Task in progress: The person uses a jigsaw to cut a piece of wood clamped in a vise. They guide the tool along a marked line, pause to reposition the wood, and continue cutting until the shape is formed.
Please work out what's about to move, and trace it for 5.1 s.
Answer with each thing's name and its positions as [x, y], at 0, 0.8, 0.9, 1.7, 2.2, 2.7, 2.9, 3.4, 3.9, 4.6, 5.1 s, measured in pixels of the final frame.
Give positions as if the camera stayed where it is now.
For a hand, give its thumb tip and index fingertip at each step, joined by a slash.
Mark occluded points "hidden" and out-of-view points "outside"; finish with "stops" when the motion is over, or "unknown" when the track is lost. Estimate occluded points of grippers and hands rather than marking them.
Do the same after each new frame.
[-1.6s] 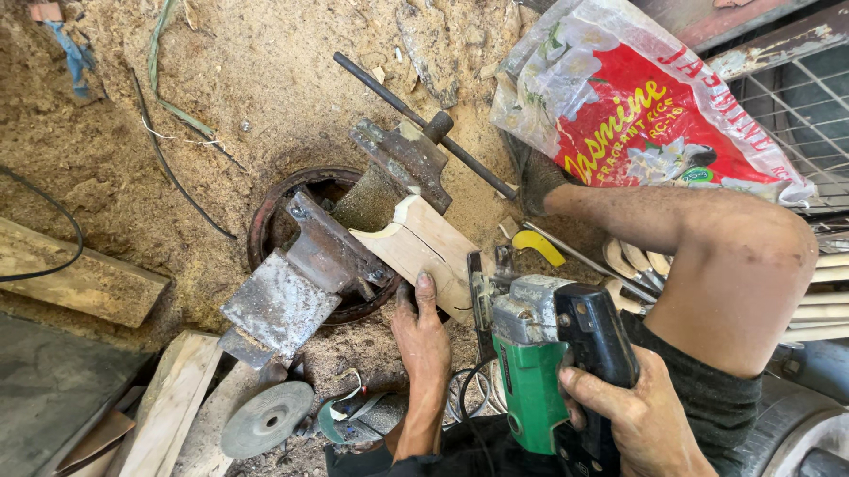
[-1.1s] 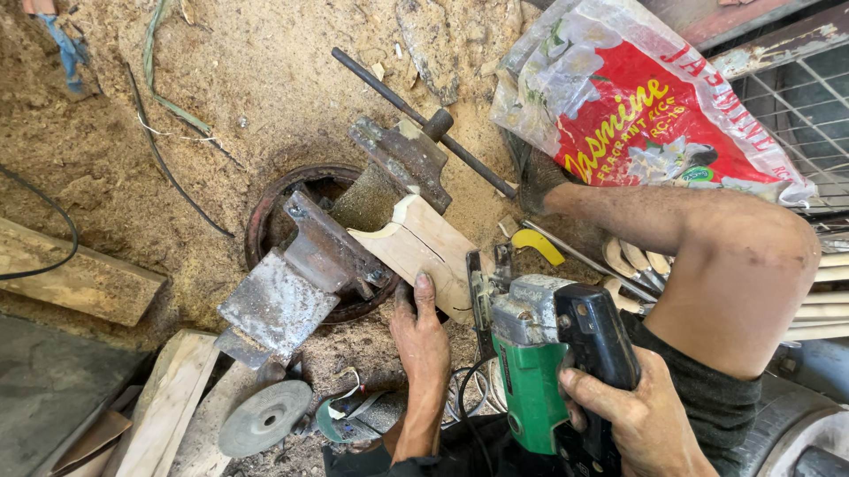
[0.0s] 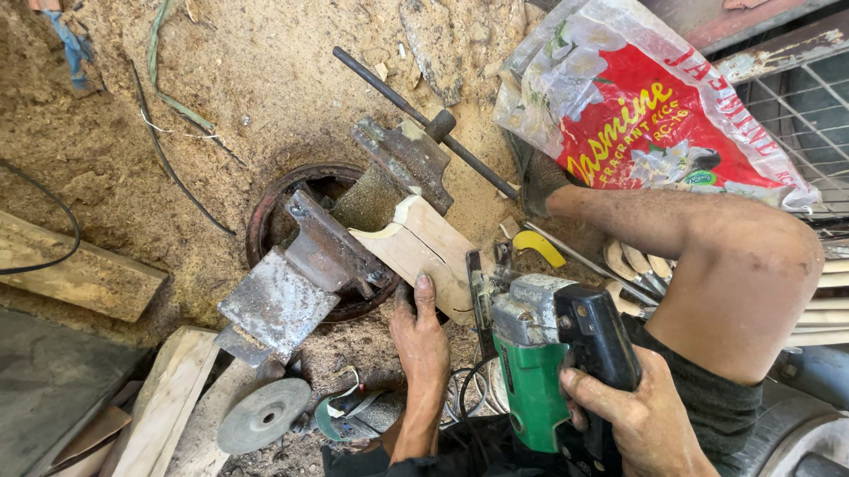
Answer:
green and black jigsaw: [550, 355] [556, 358] [556, 355] [559, 349] [556, 337] [547, 370] [572, 394] [539, 380] [540, 356] [544, 361] [552, 365]
left hand: [423, 276]/[412, 276] [424, 266]/[401, 273] [423, 265]/[404, 270] [422, 263]/[398, 263] [416, 262]/[397, 265] [411, 271]/[366, 279] [515, 385]/[436, 360] [560, 376]/[502, 359] [565, 361]/[500, 351] [560, 363]/[520, 355] [565, 362]/[528, 357]
right hand: [569, 377]/[570, 373] [572, 364]/[578, 366] [573, 360]/[576, 363] [574, 352]/[581, 333] [570, 339]/[572, 325] [545, 382]/[533, 370] [572, 379]/[533, 382] [517, 218]/[498, 206] [452, 167]/[450, 166] [759, 160]/[733, 167] [724, 205]/[704, 214]

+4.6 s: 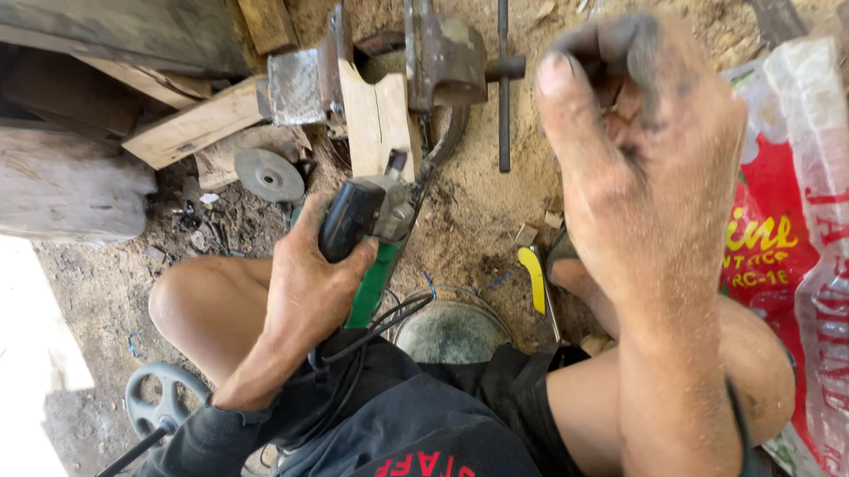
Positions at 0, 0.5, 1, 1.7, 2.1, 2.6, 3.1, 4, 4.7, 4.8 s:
left hand: [372, 246]/[354, 212] [368, 240]/[348, 208] [370, 237]/[350, 204] [371, 236]/[346, 197] [369, 236]/[348, 200] [369, 235]/[346, 198] [370, 234]/[349, 199] [373, 229]/[349, 200] stops
right hand: [555, 55]/[561, 83] [508, 109]/[510, 133] [479, 116]/[485, 134] [485, 114]/[496, 115] [489, 120]/[504, 119] [493, 120]/[506, 123] [482, 103]/[497, 108] [477, 123]/[495, 122] [488, 119]/[505, 118] [491, 121]/[504, 121]

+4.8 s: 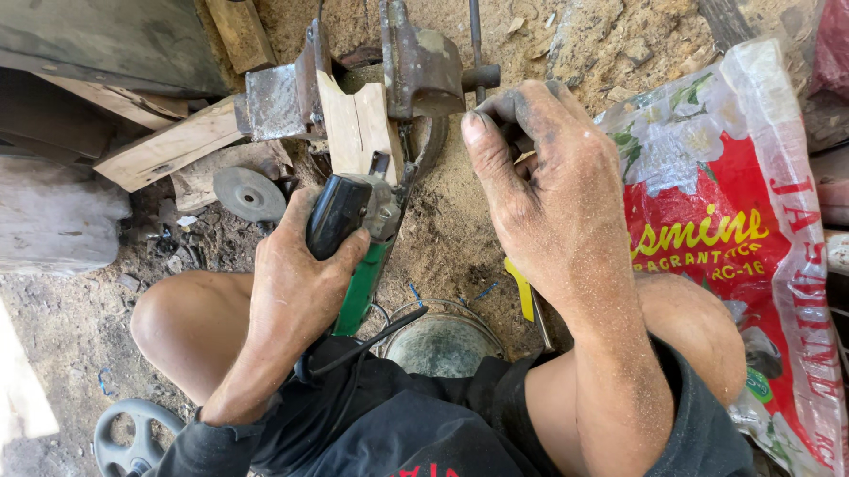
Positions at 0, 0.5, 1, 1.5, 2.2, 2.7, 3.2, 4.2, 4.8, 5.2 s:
right hand: [475, 122]/[488, 122] [467, 120]/[481, 120] [459, 119]/[484, 126] [458, 129]/[479, 130] [460, 128]/[478, 129] [462, 130]/[480, 130] [453, 132]/[474, 135] [426, 145]/[447, 148] [445, 142]/[464, 142] [450, 140]/[469, 147]

